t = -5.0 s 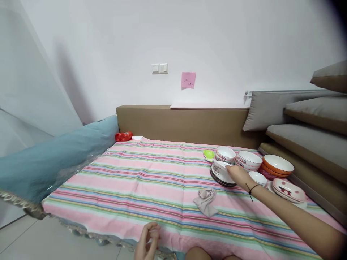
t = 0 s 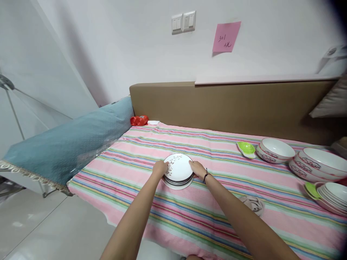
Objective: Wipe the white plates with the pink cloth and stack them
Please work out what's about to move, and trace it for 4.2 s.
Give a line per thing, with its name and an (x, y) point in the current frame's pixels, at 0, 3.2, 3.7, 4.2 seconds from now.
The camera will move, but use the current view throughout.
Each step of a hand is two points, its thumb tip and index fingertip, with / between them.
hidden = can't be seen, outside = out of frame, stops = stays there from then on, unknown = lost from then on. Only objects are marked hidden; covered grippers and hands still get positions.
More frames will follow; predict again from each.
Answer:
stack of dark-rimmed floral plates: (178, 168) (170, 166) stops
green and white leaf-shaped dish: (247, 149) (248, 146) (199, 150) (154, 154)
left hand: (168, 163)/(165, 167) (158, 198)/(159, 186) (159, 203)/(160, 190) (158, 204)/(160, 190)
right hand: (185, 164)/(187, 166) (242, 145)/(241, 146) unknown

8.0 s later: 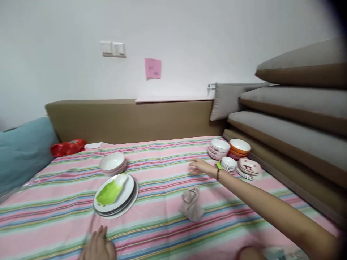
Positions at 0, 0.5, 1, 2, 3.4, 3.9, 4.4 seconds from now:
stack of small saucers on a green-handled dish: (228, 165) (228, 165) (228, 165) (224, 166) (144, 170) (144, 170) hidden
right hand: (188, 164)/(188, 162) (235, 166)/(232, 167) (241, 162)/(237, 164) (232, 169)/(229, 167) (149, 161)/(146, 166) (151, 170)/(148, 170) unknown

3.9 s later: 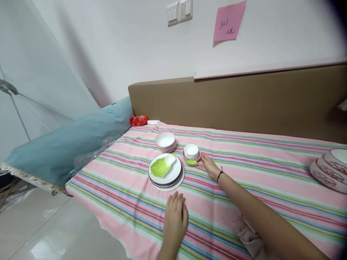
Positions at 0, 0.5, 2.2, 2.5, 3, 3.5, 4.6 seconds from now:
stack of small saucers on a green-handled dish: (191, 153) hidden (183, 148) stops
stack of pink cartoon plates: outside outside outside outside outside (335, 212) (211, 178)
left hand: (182, 208)/(186, 201) (181, 210)/(187, 201) (184, 195)/(183, 189) (181, 196)/(182, 190) (183, 205)/(186, 197) (183, 205)/(187, 197) (202, 188)/(200, 184)

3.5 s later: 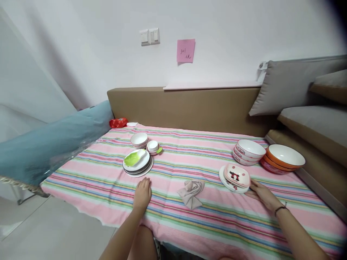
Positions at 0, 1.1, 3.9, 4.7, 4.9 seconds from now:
stack of pink cartoon plates: (236, 178) (169, 166) (117, 157) stops
left hand: (149, 187)/(152, 182) (163, 173)/(162, 171) (127, 165)/(120, 160) unknown
right hand: (247, 185)/(245, 177) (179, 167)/(178, 161) (234, 200)/(233, 191) (260, 159)/(254, 157) (255, 158)/(252, 155)

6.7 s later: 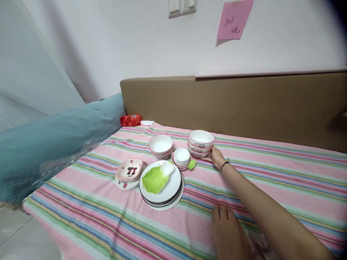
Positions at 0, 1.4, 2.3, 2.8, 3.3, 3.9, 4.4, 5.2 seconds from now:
tall stack of pink-patterned white bowls: (201, 143) (184, 138) (183, 136) (187, 132) stops
stack of orange and red bowls: outside outside outside outside outside outside outside (281, 165)
left hand: (236, 223)/(236, 208) (236, 222)/(240, 208) (235, 220)/(238, 209) (232, 217)/(234, 204) (237, 199)/(233, 196) (227, 196)/(223, 192) (229, 195)/(226, 193) (229, 196)/(231, 192)
right hand: (210, 144)/(204, 144) (190, 129)/(190, 126) (188, 128)/(189, 126) (201, 136)/(202, 127) outside outside unknown

